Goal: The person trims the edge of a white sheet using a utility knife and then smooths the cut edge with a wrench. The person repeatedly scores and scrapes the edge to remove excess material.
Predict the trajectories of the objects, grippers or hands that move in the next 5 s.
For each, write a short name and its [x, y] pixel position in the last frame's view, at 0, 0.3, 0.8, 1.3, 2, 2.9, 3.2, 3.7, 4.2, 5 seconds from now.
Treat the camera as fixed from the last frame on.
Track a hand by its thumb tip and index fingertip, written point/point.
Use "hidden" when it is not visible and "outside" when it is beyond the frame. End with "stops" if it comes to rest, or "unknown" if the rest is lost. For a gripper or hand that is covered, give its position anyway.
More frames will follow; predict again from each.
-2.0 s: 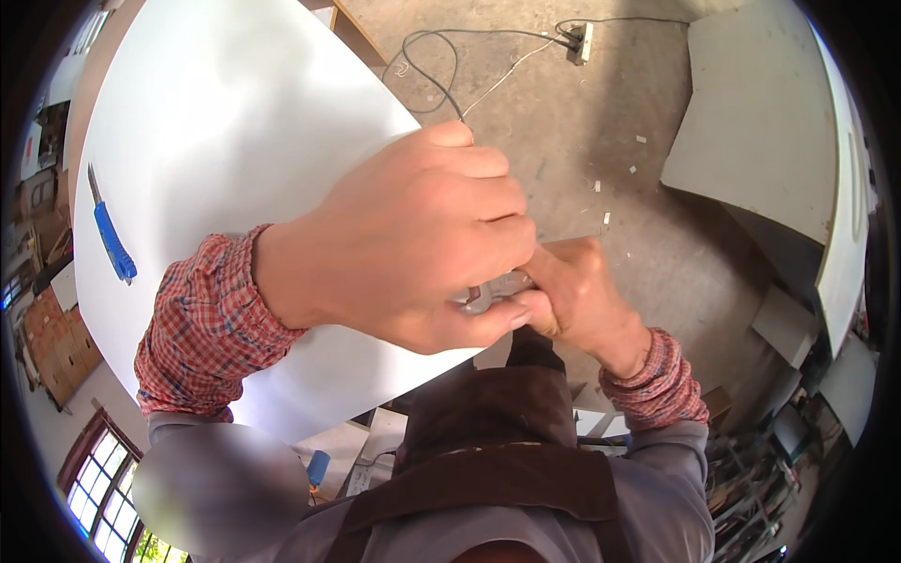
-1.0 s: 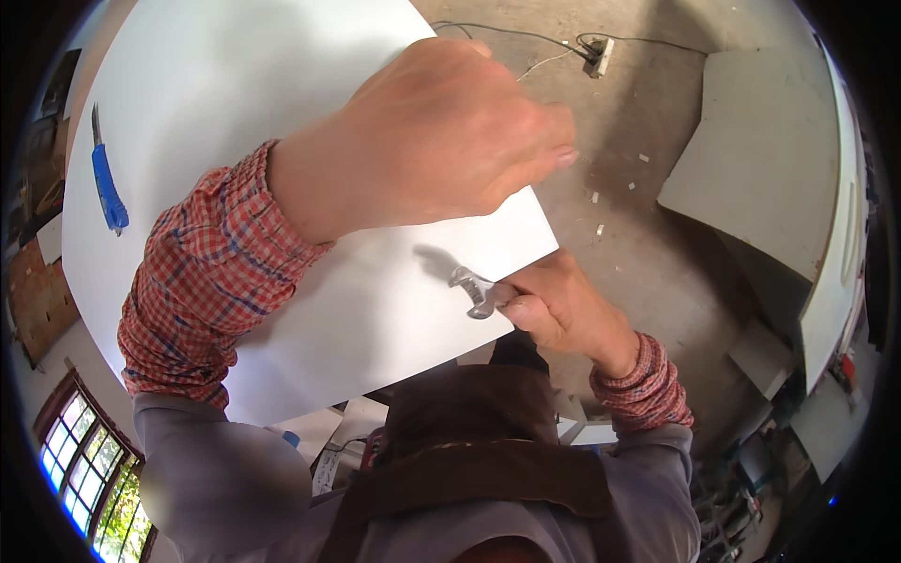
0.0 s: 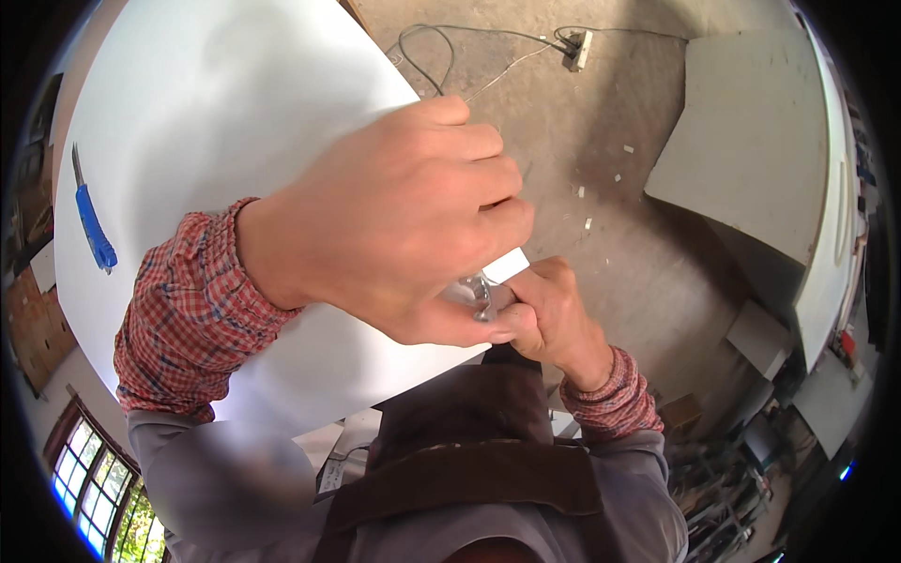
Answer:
silver open-end wrench: [481, 294] [598, 250] [526, 264] [495, 289] [516, 262] [493, 230] [504, 223] [511, 235] [499, 274] [530, 256]
left hand: [474, 309]/[466, 233] [524, 266]/[493, 207] [406, 456]/[391, 331] [413, 354]/[428, 292] [445, 314]/[482, 290] [391, 324]/[390, 269] [393, 317]/[394, 267] [386, 318]/[387, 272] [400, 313]/[401, 266] [383, 330]/[395, 281]
right hand: [483, 305]/[482, 286] [558, 287]/[534, 270] [523, 287]/[522, 311] [506, 307]/[486, 279] [511, 295]/[514, 289] [501, 265]/[466, 238] [500, 260]/[481, 243] [506, 279]/[499, 255] [500, 305]/[493, 275] [522, 298]/[520, 288]

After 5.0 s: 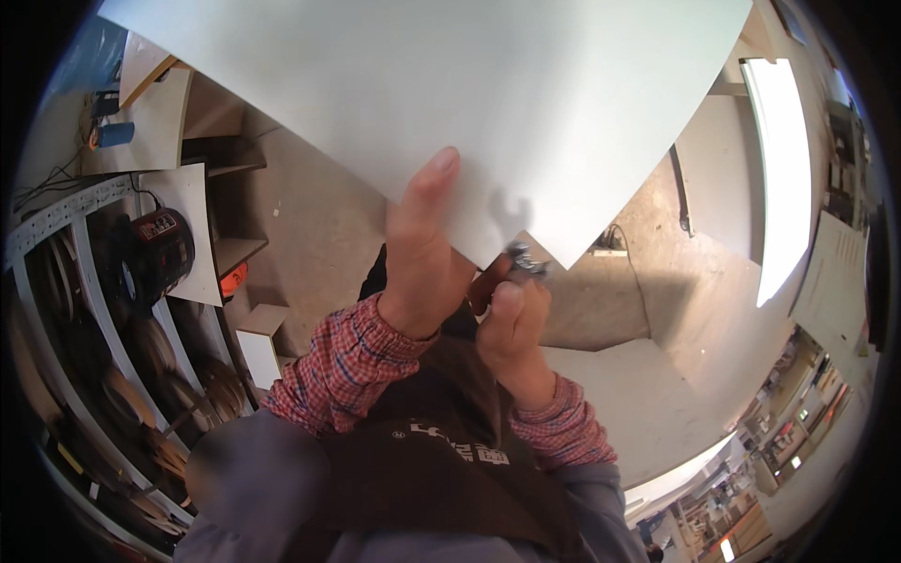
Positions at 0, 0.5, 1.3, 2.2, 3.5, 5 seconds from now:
silver open-end wrench: [524, 267] [493, 261] [501, 276] [568, 272] [477, 264] [510, 252]
left hand: [426, 157]/[483, 157] [450, 204]/[488, 210] [446, 263]/[461, 255] [449, 233]/[477, 271] [425, 236]/[459, 264] [423, 166]/[496, 170]
right hand: [494, 277]/[478, 272] [480, 268]/[479, 257] [488, 269]/[458, 240] [550, 272]/[472, 266] [482, 260]/[467, 263] [492, 261]/[475, 283]

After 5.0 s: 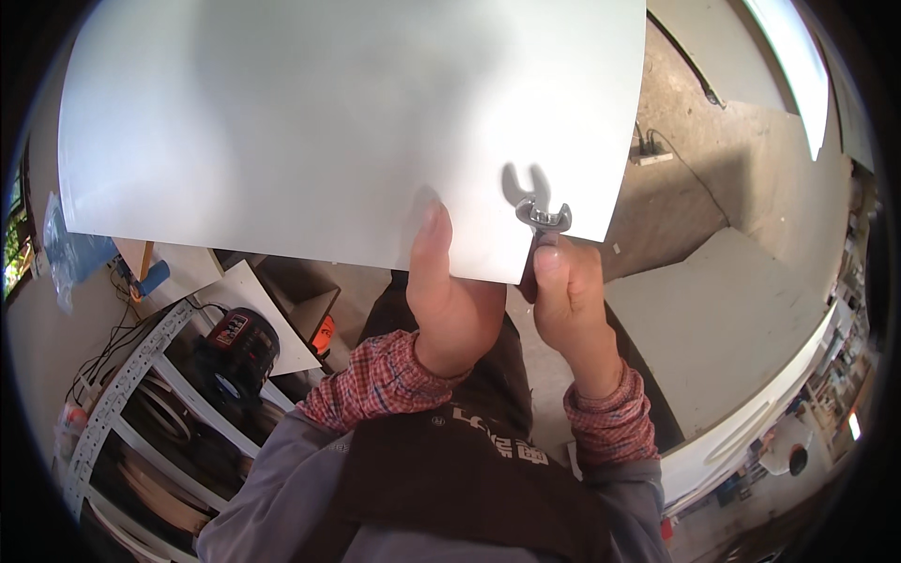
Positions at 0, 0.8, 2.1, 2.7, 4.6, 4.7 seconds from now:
silver open-end wrench: [542, 234] [513, 225] [549, 240] [498, 318] hidden hidden
blue utility knife: outside outside outside hidden [600, 308] [586, 296]
left hand: [408, 209]/[480, 176] [435, 224]/[502, 205] [449, 229]/[522, 214] [449, 201]/[534, 186] [596, 141]/[652, 122] [609, 134]/[651, 115]
right hand: [525, 254]/[522, 276] [514, 255]/[518, 251] [548, 252]/[526, 269] [518, 327]/[528, 327] [544, 303]/[547, 287] [536, 295]/[545, 277]

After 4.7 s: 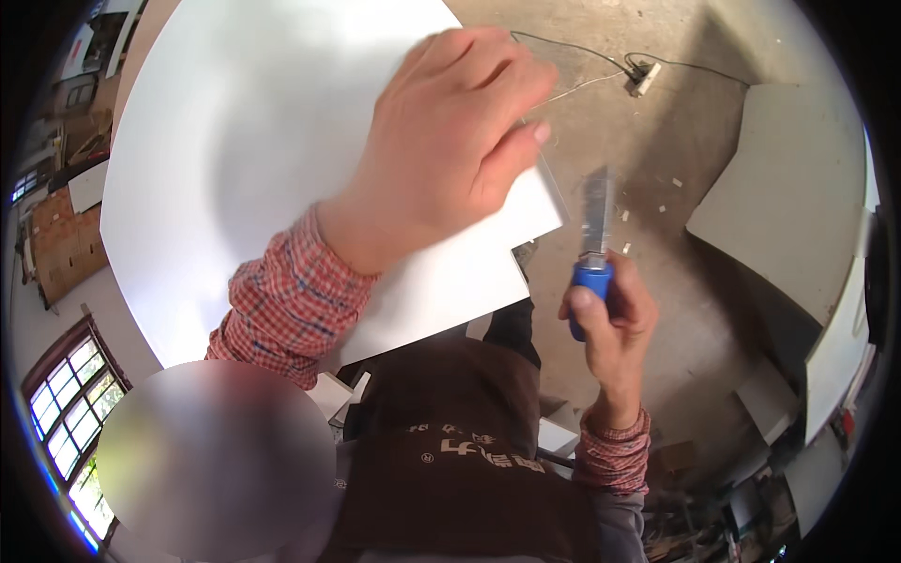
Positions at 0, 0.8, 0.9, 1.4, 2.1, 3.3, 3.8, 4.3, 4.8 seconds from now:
blue utility knife: [591, 273] [536, 257] [535, 256] [586, 225] [529, 261] [615, 231] [545, 255] [573, 220] [589, 220]
left hand: [521, 136]/[537, 92] [523, 114]/[529, 90] [525, 112]/[524, 92] [531, 117]/[527, 89] [536, 113]/[521, 98] [491, 185]/[553, 151] [515, 118]/[561, 87] [495, 113]/[516, 97] [497, 198]/[541, 170]
right hand: [577, 288]/[581, 267] [529, 273]/[530, 258] [527, 272]/[530, 258] [585, 252]/[582, 241] [558, 284]/[551, 264] [611, 283]/[619, 260] [548, 301]/[556, 286] [562, 272]/[573, 260] [590, 283]/[599, 255]

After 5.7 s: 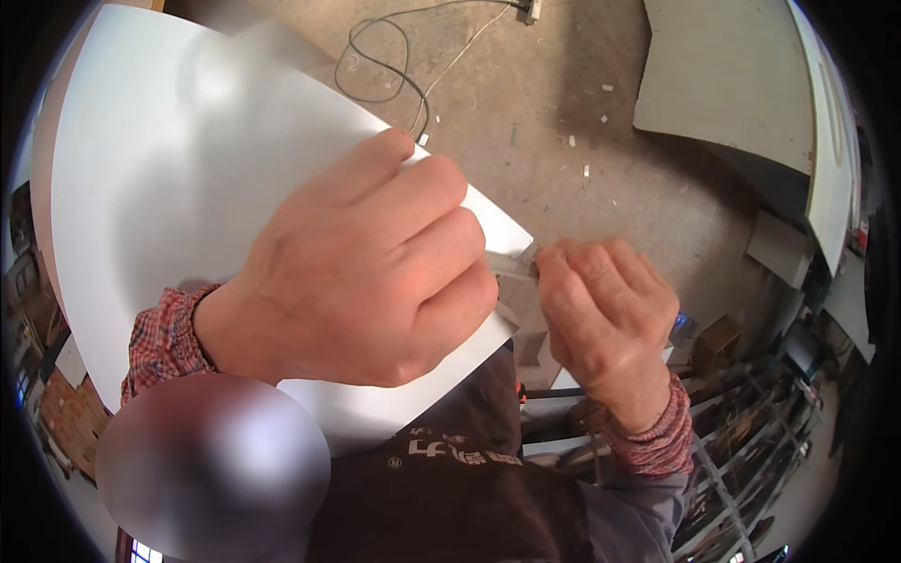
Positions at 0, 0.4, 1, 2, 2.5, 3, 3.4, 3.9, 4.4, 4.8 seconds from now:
blue utility knife: [527, 266] [525, 269] [508, 283] [497, 314] [502, 310] [654, 273] [560, 351] [506, 289] [583, 205] [613, 229]
left hand: [409, 294]/[415, 268] [411, 284]/[421, 257] [397, 316]/[398, 289] [387, 359]/[387, 343] [390, 371]/[395, 359] [408, 398]/[412, 385] [454, 368]/[459, 360] [362, 134]/[350, 134] [368, 149]/[352, 141] [486, 239]/[444, 201]
right hand: [551, 286]/[552, 257] [554, 280]/[552, 254] [537, 298]/[534, 275] [531, 319]/[526, 298] [547, 320]/[545, 308] [564, 338]/[554, 321] [576, 351]/[571, 337] [533, 301]/[531, 290] [568, 230]/[566, 220] [609, 219]/[590, 221]

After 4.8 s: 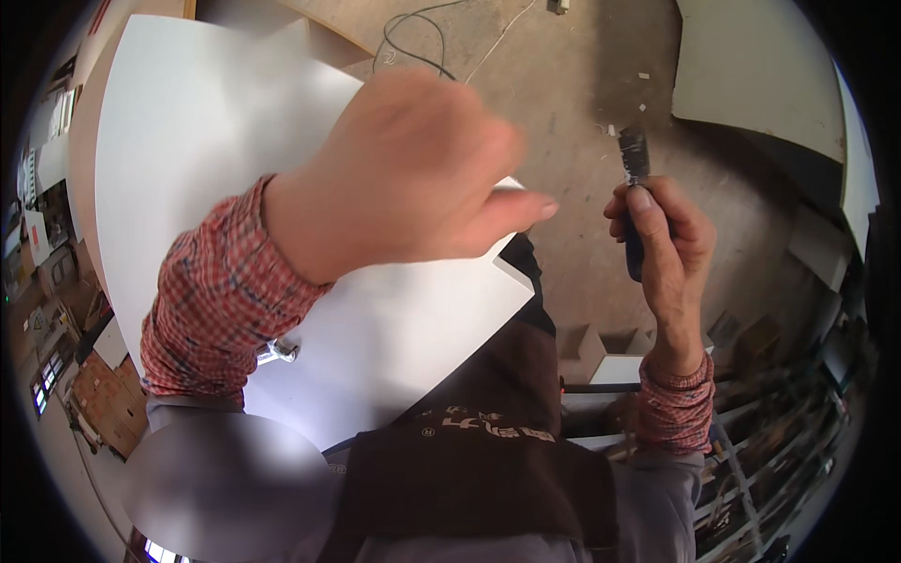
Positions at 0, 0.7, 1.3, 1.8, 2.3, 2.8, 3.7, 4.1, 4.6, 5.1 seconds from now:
blue utility knife: [635, 204] [629, 244] [571, 240] [564, 246] [564, 235] [710, 202] [687, 239] [687, 239] [341, 207] [283, 259]
left hand: [507, 210]/[465, 174] [495, 268]/[525, 197] [406, 264]/[412, 208] [468, 320]/[473, 298] [483, 338]/[482, 316] [529, 376]/[522, 357] [547, 350]/[519, 292] [586, 321]/[592, 232] [312, 366]/[281, 332] [275, 371]/[267, 351]
right hand: [630, 193]/[613, 196] [626, 238]/[609, 242] [583, 250]/[583, 240] [591, 244]/[573, 236] [599, 247]/[582, 239] [614, 290]/[605, 286] [685, 229]/[670, 244] [689, 224]/[672, 237] [284, 238]/[266, 196] [300, 382]/[279, 355]

